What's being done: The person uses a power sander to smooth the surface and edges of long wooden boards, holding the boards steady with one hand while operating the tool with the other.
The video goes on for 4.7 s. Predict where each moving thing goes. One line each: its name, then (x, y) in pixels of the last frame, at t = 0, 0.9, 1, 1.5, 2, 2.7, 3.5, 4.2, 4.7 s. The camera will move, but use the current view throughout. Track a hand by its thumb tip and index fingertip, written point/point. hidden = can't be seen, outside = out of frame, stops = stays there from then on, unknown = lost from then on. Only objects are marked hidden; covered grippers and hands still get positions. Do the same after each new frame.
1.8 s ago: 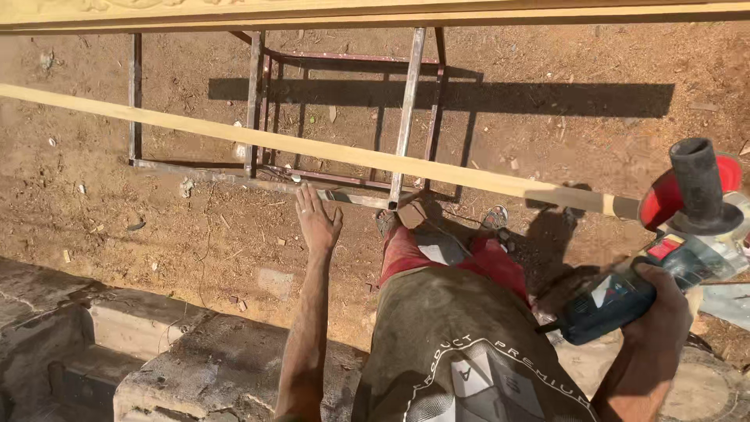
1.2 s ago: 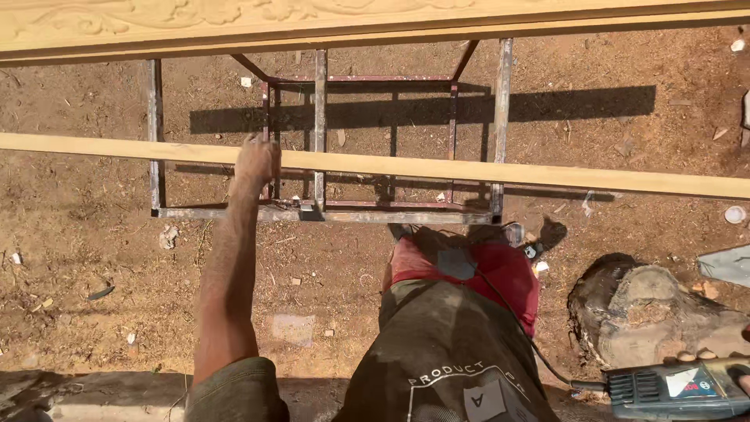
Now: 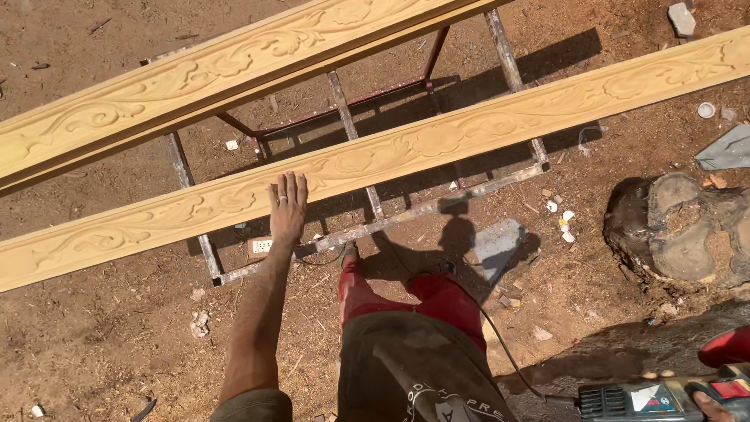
power sander with red disc: (701, 396) (615, 336) (593, 319) (308, 215) (86, 263) (57, 262) (23, 297) (68, 286) (26, 293)
long carved wooden board: (363, 162) (365, 169) (374, 166) (298, 142) (298, 142) (298, 142) (81, 282) (43, 270) (32, 275)
left hand: (290, 207)/(298, 175) (317, 204)/(299, 164) (329, 215)/(305, 176) (328, 315)/(318, 277) (199, 338)/(201, 290) (74, 300)/(91, 293) (64, 286)/(79, 282) (70, 287)/(88, 277) (76, 279)/(92, 275)
right hand: (700, 363)/(692, 344) (589, 343)/(589, 321) (567, 326)/(566, 301) (301, 248)/(302, 226) (100, 305)/(105, 286) (68, 285)/(65, 256) (23, 313)/(22, 288) (65, 305)/(67, 281) (24, 313)/(26, 288)

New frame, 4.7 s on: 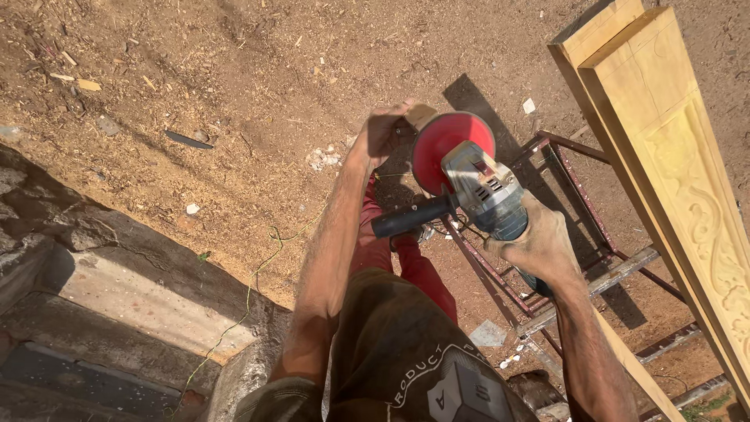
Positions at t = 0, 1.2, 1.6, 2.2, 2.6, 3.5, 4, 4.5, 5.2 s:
power sander with red disc: (480, 190) (472, 181) (487, 230) (491, 289) (493, 307) (500, 277) (519, 303) (510, 289) (529, 306)
long carved wooden board: (633, 363) (598, 317) (581, 296) (558, 300) (550, 298) (561, 285) (563, 304) (560, 299) (556, 301)
left hand: (406, 103)/(414, 115) (393, 96)/(401, 102) (380, 96)/(389, 97) (364, 99)/(371, 92) (357, 69)/(357, 64) (448, 100)/(421, 54) (471, 138)/(448, 97) (471, 145)/(447, 103) (454, 127)/(435, 84)
right hand: (491, 244)/(501, 203) (472, 238)/(488, 203) (480, 274)/(497, 240) (475, 322)/(492, 303) (469, 332)/(487, 319) (484, 309)/(499, 289) (504, 331)/(517, 317) (499, 321)/(513, 302) (518, 336)/(532, 318)

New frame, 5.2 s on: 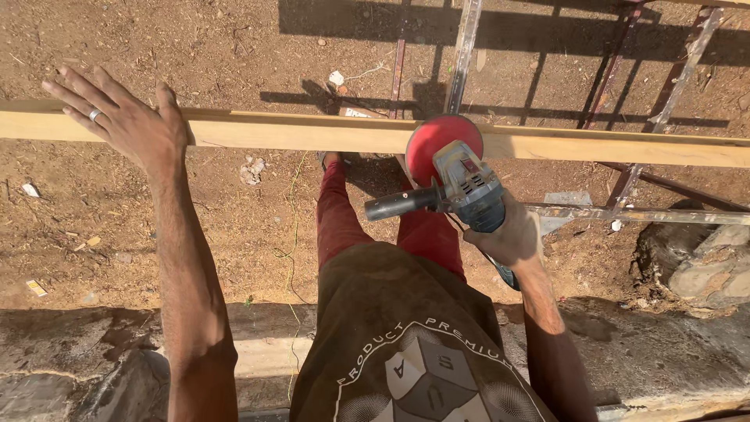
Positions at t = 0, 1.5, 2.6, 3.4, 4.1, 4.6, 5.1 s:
power sander with red disc: (466, 185) (556, 168) (514, 132) (543, 144) (512, 137) (575, 153) (646, 167)
long carved wooden board: (539, 144) (602, 136) (591, 115) (583, 114) (570, 116) (601, 124) (510, 133)
left hand: (164, 82)/(92, 69) (313, 71)/(259, 55) (351, 50)/(295, 47) (286, 49)/(225, 51) (294, 50)/(226, 49) (273, 58)/(197, 51) (234, 75)/(169, 59)
right hand: (468, 233)/(488, 196) (559, 213)/(570, 179) (538, 174)/(546, 133) (561, 187)/(562, 143) (532, 181)/(541, 136) (590, 194)/(599, 148) (653, 206)/(657, 175)

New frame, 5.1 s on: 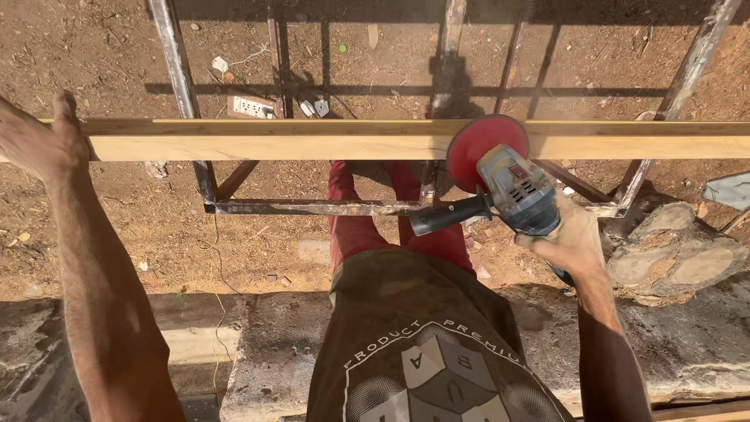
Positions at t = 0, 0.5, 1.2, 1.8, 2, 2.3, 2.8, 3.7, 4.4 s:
power sander with red disc: (518, 191) (505, 183) (492, 192) (580, 196) (623, 192) (563, 187) (597, 179) (693, 179) (672, 172)
long carved wooden board: (422, 141) (411, 142) (411, 145) (442, 139) (443, 138) (446, 139) (442, 136) (435, 131) (403, 125)
left hand: (69, 105)/outside (86, 99)/outside (293, 84)/(224, 56) (313, 88)/(226, 44) (313, 89)/(228, 45) (338, 79)/(267, 46) (353, 75)/(284, 78) (348, 78)/(262, 75) (329, 80)/(251, 69)
right hand: (522, 238)/(531, 201) (503, 232)/(521, 193) (499, 241)/(517, 202) (583, 242)/(593, 207) (598, 240)/(613, 212) (558, 232)/(575, 196) (604, 226)/(620, 183) (677, 227)/(691, 194) (670, 221)/(680, 183)

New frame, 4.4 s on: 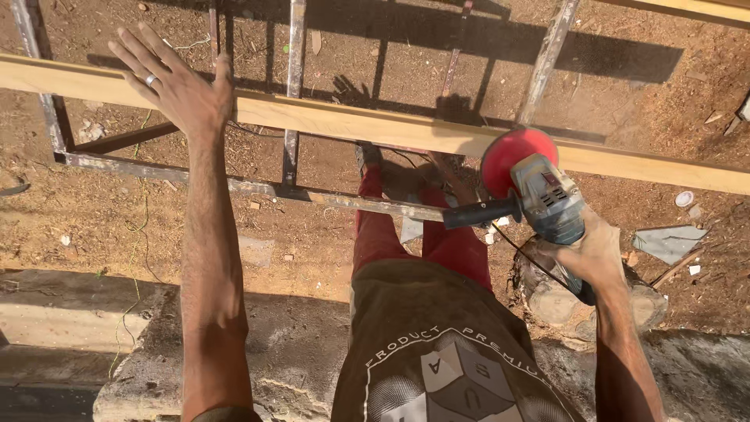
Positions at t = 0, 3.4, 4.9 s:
power sander with red disc: (547, 199) (604, 212) (699, 228)
long carved wooden board: (305, 116) hidden (383, 150)
right hand: (540, 248)/(554, 212) (584, 264)/(598, 235) (685, 276)/(701, 248)

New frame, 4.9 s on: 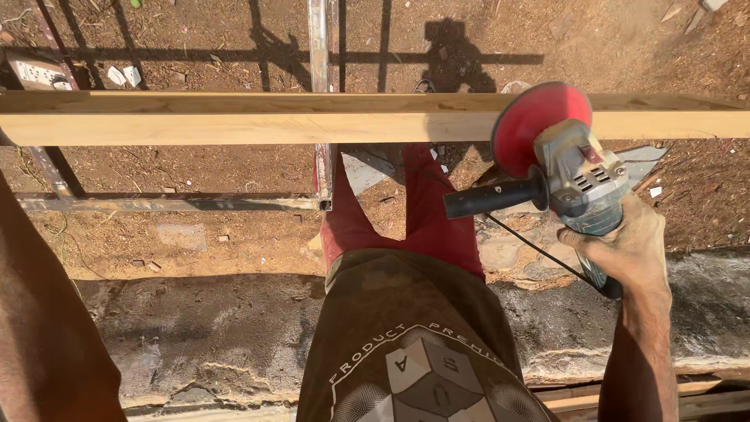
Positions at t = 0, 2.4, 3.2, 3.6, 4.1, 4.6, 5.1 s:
power sander with red disc: (582, 177) (641, 192) (559, 161) (678, 177) (697, 208) (565, 177) (602, 186)
long carved wooden board: (258, 121) hidden (264, 113) (266, 111) (272, 105) (270, 103) (245, 112)
right hand: (566, 235)/(585, 201) (618, 247)/(629, 218) (557, 213)/(583, 168) (649, 229)/(667, 198) (643, 251)/(662, 232) (554, 225)/(579, 195) (583, 234)/(603, 208)

